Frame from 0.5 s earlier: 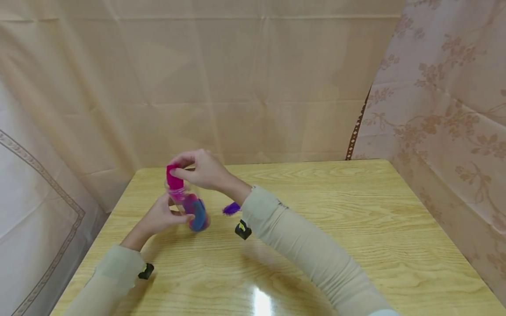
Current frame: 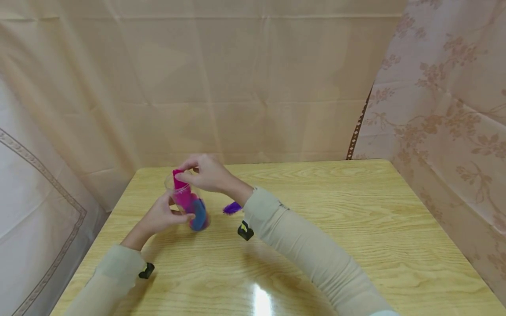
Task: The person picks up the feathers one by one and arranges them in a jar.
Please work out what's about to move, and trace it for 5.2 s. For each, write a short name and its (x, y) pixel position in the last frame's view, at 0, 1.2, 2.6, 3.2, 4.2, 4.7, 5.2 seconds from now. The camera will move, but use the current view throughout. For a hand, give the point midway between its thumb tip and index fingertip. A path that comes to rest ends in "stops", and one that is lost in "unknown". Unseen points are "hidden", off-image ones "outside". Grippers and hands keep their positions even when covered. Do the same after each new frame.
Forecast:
magenta feather: (183, 190) (196, 213) stops
purple feather: (236, 206) (236, 206) (236, 206) (238, 209) (238, 210) (237, 207) (220, 191)
right hand: (177, 176) (200, 162) (236, 210) (239, 213) (241, 213) (235, 208) (217, 191)

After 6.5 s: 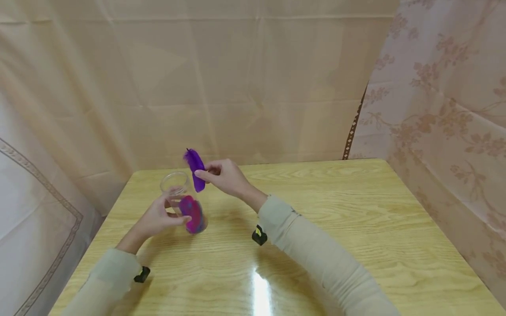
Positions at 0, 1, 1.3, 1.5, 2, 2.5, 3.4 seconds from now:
purple feather: (195, 169) (180, 161) (178, 160) (174, 161) (170, 172) (170, 178) (192, 218)
right hand: (198, 175) (182, 167) (179, 166) (176, 168) (175, 178) (174, 183) (173, 185)

